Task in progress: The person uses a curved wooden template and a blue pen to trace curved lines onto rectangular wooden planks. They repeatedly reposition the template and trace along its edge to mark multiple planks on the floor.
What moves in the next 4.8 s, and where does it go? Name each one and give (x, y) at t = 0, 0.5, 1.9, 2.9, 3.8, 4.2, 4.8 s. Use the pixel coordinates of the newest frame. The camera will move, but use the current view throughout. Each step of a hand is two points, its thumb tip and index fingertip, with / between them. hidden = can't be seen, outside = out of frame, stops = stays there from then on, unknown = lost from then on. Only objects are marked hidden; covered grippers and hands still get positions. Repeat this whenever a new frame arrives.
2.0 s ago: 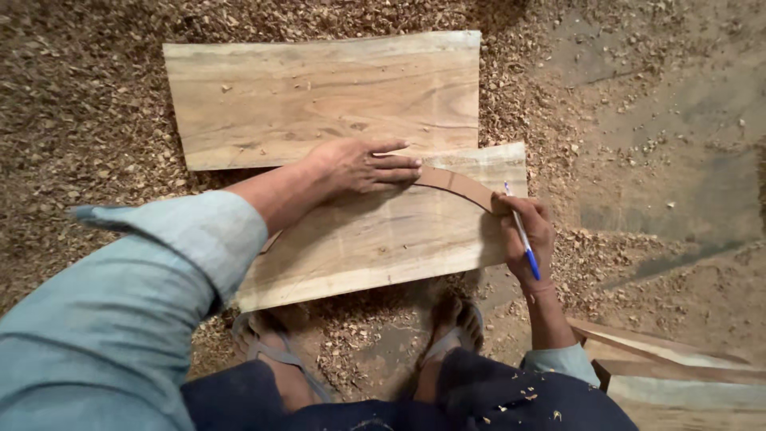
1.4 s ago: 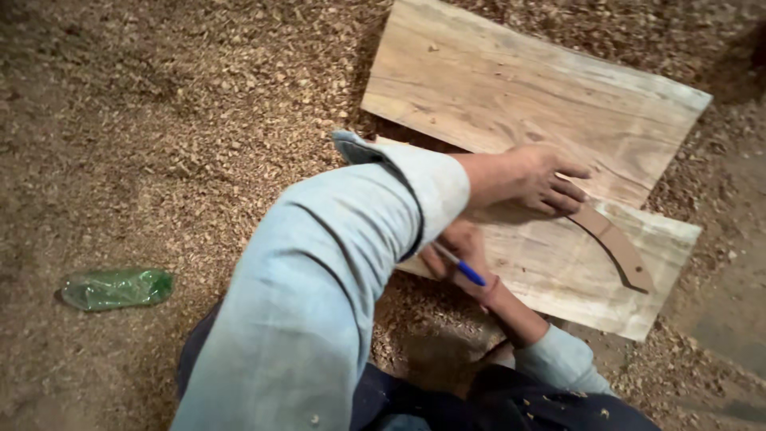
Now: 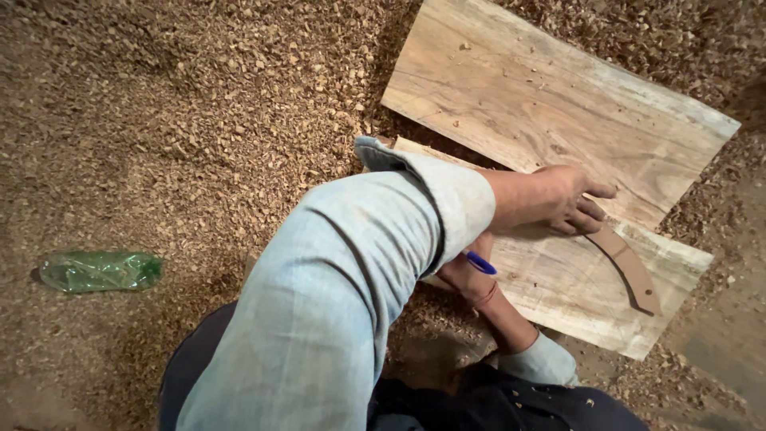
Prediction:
blue-capped pen: (476, 260) (507, 247) (522, 263) (641, 346) (659, 357) (650, 356) (687, 239)
curved wooden template: (606, 239) (605, 240) (595, 240) (586, 241) (583, 238) (585, 239) (487, 194)
left hand: (599, 183)/(617, 197) (558, 215)/(583, 222) (539, 215)/(566, 232) (519, 221)/(564, 237) (516, 217)/(556, 235) (514, 215)/(554, 238) (511, 214)/(564, 225)
right hand: (423, 251)/(435, 217) (468, 226)/(474, 219) (512, 228)/(519, 219) (630, 310)/(637, 309) (638, 322)/(641, 320) (637, 323)/(640, 321) (624, 224)/(623, 211)

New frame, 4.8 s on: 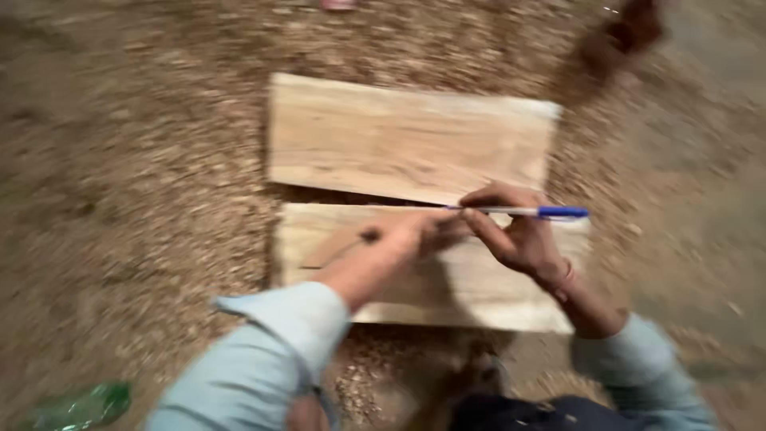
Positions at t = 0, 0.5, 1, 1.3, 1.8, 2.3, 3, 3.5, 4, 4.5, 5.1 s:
blue-capped pen: (521, 211) (323, 225) (323, 233) (384, 204) (459, 202) (504, 217) (572, 258) (591, 313) (591, 321) (580, 322) (450, 392)
curved wooden template: (389, 225) (470, 235) (478, 231) (396, 226) (412, 225) (425, 220) (425, 216) (486, 232) (488, 233) (485, 232) (366, 264)
left hand: (415, 235)/(465, 229) (411, 230)/(463, 221) (408, 230)/(467, 228) (403, 229)/(466, 233) (384, 229)/(442, 239) (367, 216)/(430, 244) (366, 222)/(465, 245) (394, 250)/(461, 247) (407, 246)/(467, 243) (411, 239)/(469, 236) (307, 260)/(333, 237)
right hand: (470, 215)/(468, 205) (312, 251)/(306, 245) (321, 247)/(314, 247) (368, 224)/(363, 219) (441, 219)/(428, 209) (478, 227)/(461, 214) (534, 251)/(526, 240) (563, 289)/(560, 280) (569, 297)/(569, 288) (571, 295)/(574, 280) (447, 339)/(447, 329)

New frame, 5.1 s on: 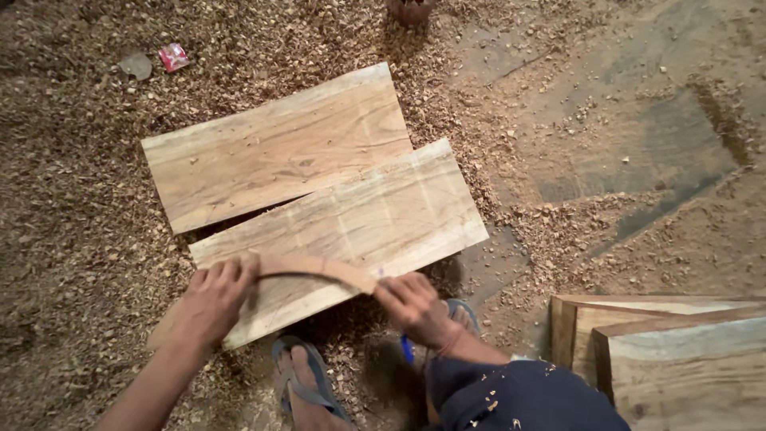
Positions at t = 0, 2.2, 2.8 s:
blue-capped pen: (405, 341) (641, 352) outside
rectangular wooden plank: (347, 236) (421, 264) (749, 418)
left hand: (234, 286)/(252, 256) (289, 241)/(294, 217) (524, 348)/(532, 366)
right hand: (384, 296)/(379, 287) (632, 315)/(643, 303) outside

